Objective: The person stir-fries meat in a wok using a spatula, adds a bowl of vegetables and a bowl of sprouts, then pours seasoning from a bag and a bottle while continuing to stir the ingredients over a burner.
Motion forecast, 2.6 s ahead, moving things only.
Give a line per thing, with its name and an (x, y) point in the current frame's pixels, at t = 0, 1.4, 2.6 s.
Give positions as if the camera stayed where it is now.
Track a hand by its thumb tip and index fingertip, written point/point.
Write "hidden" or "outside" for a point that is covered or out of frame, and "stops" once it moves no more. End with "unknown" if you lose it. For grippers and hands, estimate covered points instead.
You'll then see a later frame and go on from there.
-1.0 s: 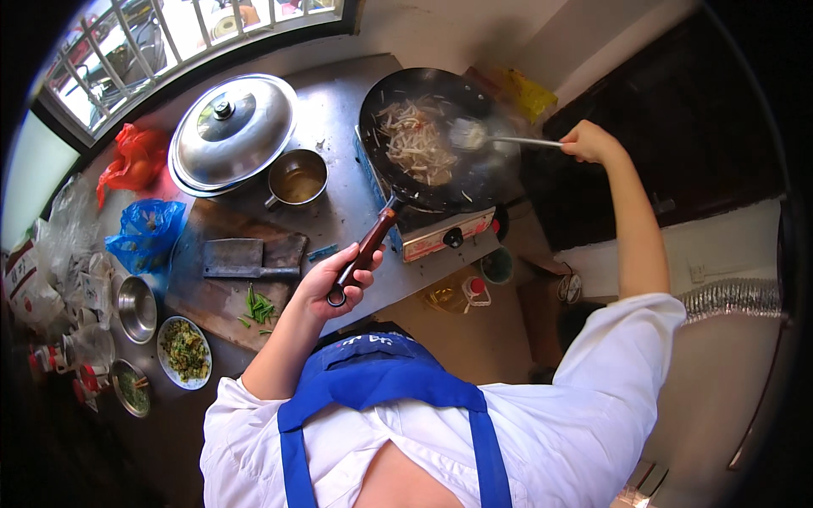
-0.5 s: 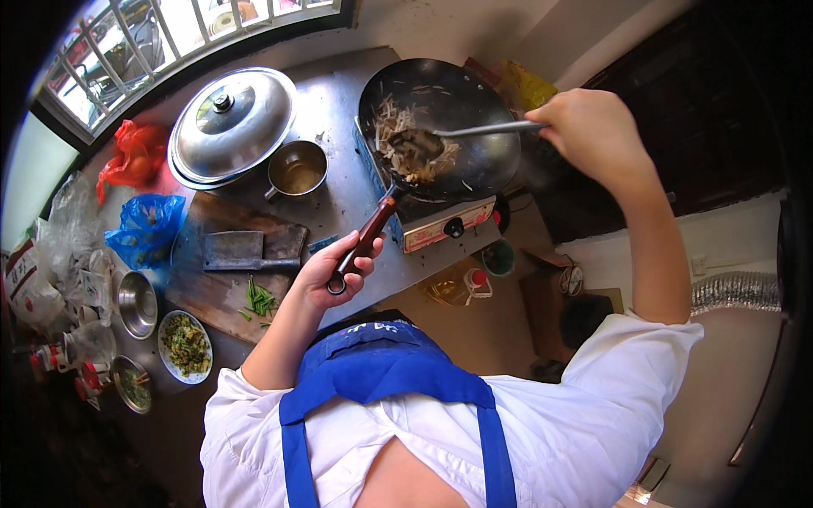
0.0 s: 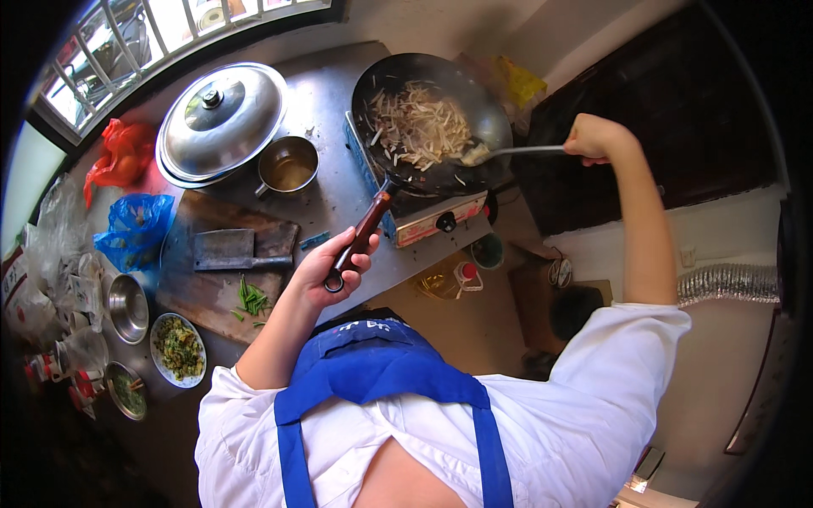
long-handled metal spatula: (513, 150) (471, 161) (470, 93)
right hand: (571, 148)/(575, 155) (547, 179)/(543, 179) (526, 113)/(529, 114)

